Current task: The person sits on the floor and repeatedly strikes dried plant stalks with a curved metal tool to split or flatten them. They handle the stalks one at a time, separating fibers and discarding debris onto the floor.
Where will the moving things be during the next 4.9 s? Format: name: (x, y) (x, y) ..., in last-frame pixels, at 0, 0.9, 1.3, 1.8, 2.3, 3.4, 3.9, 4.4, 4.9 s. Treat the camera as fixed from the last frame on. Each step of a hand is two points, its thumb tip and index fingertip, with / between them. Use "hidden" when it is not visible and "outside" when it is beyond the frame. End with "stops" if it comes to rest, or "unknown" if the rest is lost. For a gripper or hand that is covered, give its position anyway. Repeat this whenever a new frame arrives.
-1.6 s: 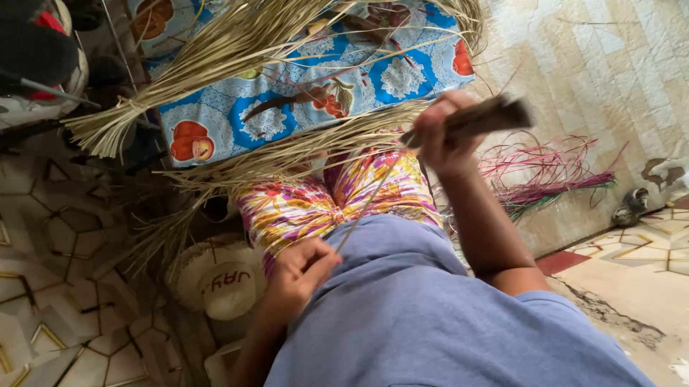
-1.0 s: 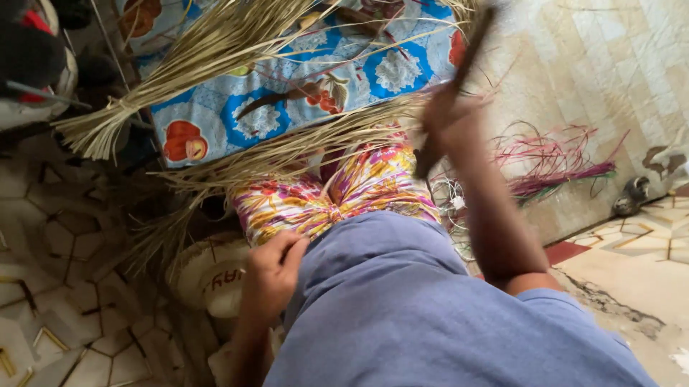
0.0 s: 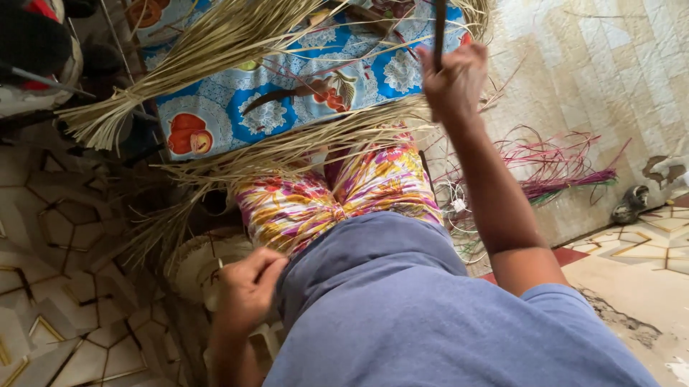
flat dark scraping tool: (438, 45) (348, 64) stops
long dried straw strip: (350, 183) (252, 127) (276, 125) (262, 148) (288, 183) (272, 161) (294, 173) (315, 155) (300, 164)
left hand: (283, 261)/(283, 273) (279, 190)/(272, 189) (294, 181)/(297, 180) (133, 187)/(180, 195) (309, 186)/(311, 187) (290, 160)/(294, 164) (218, 155)/(229, 159) outside/(59, 282) (245, 165)/(250, 154)
right hand: (416, 48)/(431, 78) (320, 122)/(328, 127) (307, 184)/(312, 204) (311, 188)/(305, 195) (322, 194)/(336, 204) (342, 179)/(350, 191) (351, 189)/(357, 194) (361, 180)/(358, 186) (348, 192)/(354, 199)

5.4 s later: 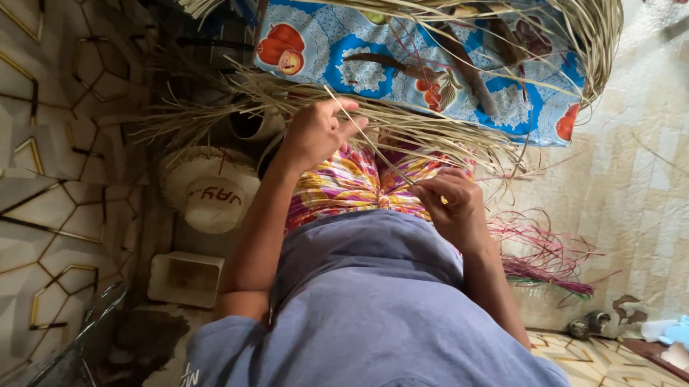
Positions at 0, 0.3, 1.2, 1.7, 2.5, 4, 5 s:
long dried straw strip: (371, 143) (364, 148) (383, 125) (381, 132) (382, 147) (374, 167) (399, 145)
left hand: (365, 123)/(355, 110) (356, 133)/(354, 137) (210, 143)/(195, 137) (393, 139)/(386, 153) (362, 116)/(361, 116) (368, 106)/(368, 107) (327, 88)/(347, 85)
right hand: (412, 190)/(414, 191) (413, 189)/(412, 191) (417, 177)/(418, 184) (411, 186)/(415, 201) (436, 172)/(431, 169) (408, 189)/(410, 207) (471, 174)/(463, 180)

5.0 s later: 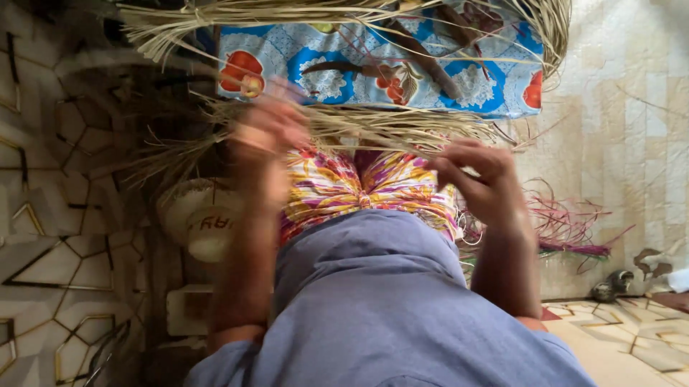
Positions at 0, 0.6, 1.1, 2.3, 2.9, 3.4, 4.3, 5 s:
long dried straw strip: (355, 148) (336, 154) (332, 153) (330, 164) (337, 150) (326, 150) (355, 152) (355, 152)
left hand: (273, 108)/(294, 102) (275, 142)/(282, 143) (251, 137)/(259, 134) (235, 141)/(243, 146) (206, 133)/(220, 135) (148, 137)/(159, 142) (114, 156)/(117, 149) (186, 146)/(192, 141)
right hand: (431, 163)/(426, 170) (422, 162)/(421, 169) (448, 165)/(445, 168) (444, 189)/(439, 192) (481, 162)/(487, 148) (506, 149)/(506, 142) (514, 132)/(522, 126) (413, 64)/(407, 62)

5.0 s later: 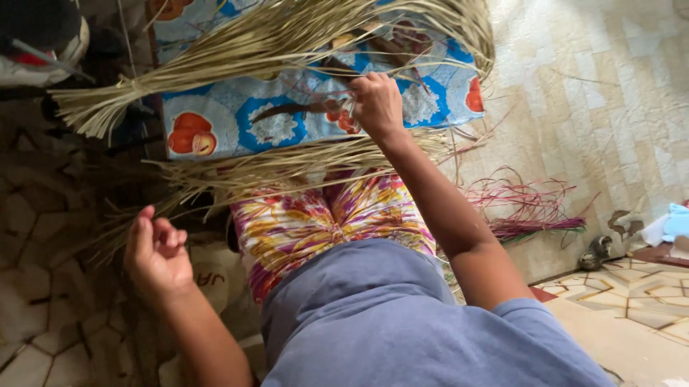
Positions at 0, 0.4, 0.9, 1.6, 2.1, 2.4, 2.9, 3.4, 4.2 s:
flat dark scraping tool: (355, 81) (375, 88) (482, 39) (445, 48) (458, 44) (493, 41) (512, 47) (338, 180) (402, 120)
long dried straw strip: hidden hidden hidden (408, 73) (407, 45) (422, 25) (427, 80) (371, 109) (218, 191)
left hand: (145, 218)/(150, 211) (164, 213)/(169, 203) (169, 213)/(175, 206) (175, 222)/(181, 215) (182, 218)/(189, 210) (177, 221)/(183, 214) (246, 188)/(256, 191) (315, 175)/(318, 179) (33, 227)/(11, 224)
right hand: (357, 92)/(351, 92) (380, 102)/(376, 87) (461, 61)/(457, 55) (445, 19)/(437, 21) (445, 20)/(449, 19) (471, 19)/(470, 20) (493, 45)/(478, 43) (336, 189)/(342, 191) (405, 122)/(407, 133)

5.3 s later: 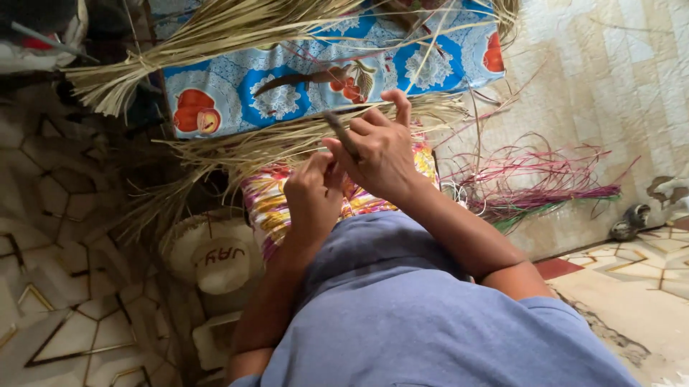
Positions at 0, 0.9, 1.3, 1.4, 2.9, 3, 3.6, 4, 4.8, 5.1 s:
flat dark scraping tool: (347, 142) (484, 30) (375, 219) (373, 219) (345, 149) (358, 137) (531, 37) (396, 156) (395, 191) (628, 64)
long dried straw strip: (415, 77) (398, 151) (365, 115) (369, 132) (373, 137) (356, 171) (392, 160) (331, 128) (349, 202) (437, 119)
left hand: (346, 161)/(338, 166) (325, 249)/(324, 263) (316, 211)/(318, 207) (322, 207)/(329, 206) (345, 198)/(348, 203) (346, 199)/(348, 208) (289, 253)/(289, 261) (306, 207)/(311, 210) (316, 218)/(319, 216) (265, 210)/(267, 213)
right hand: (320, 139)/(344, 147) (473, 5)/(477, 50) (348, 219)/(324, 183) (337, 228)/(316, 200) (321, 159)/(354, 176) (335, 144)/(367, 165) (516, 12)/(521, 46) (355, 166)/(346, 152) (407, 186)/(386, 181) (600, 48)/(642, 23)

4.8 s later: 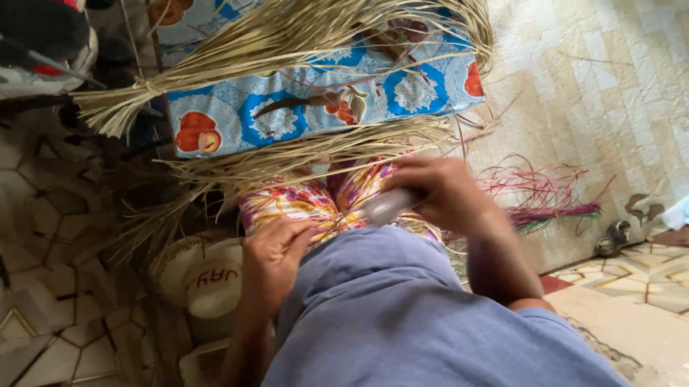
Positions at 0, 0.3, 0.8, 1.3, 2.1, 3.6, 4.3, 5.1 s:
flat dark scraping tool: (393, 202) (591, 87) (375, 175) (370, 183) (472, 137) (364, 177) (447, 102) (364, 183)
long dried straw strip: (350, 213) (430, 135) (418, 150) (409, 136) (335, 175) (400, 132) (374, 175) (356, 186)
left hand: (318, 229)/(321, 226) (270, 222)/(271, 224) (351, 211)/(348, 217) (359, 211)/(356, 213) (304, 226)/(312, 233) (354, 207)/(350, 203) (294, 268)/(300, 276) (357, 207)/(354, 213)
right hand: (403, 198)/(384, 192) (567, 74)/(599, 53) (348, 182)/(375, 191) (343, 181)/(367, 194) (459, 102)/(438, 130) (337, 186)/(363, 196) (432, 81)/(436, 111) (335, 173)/(360, 195)

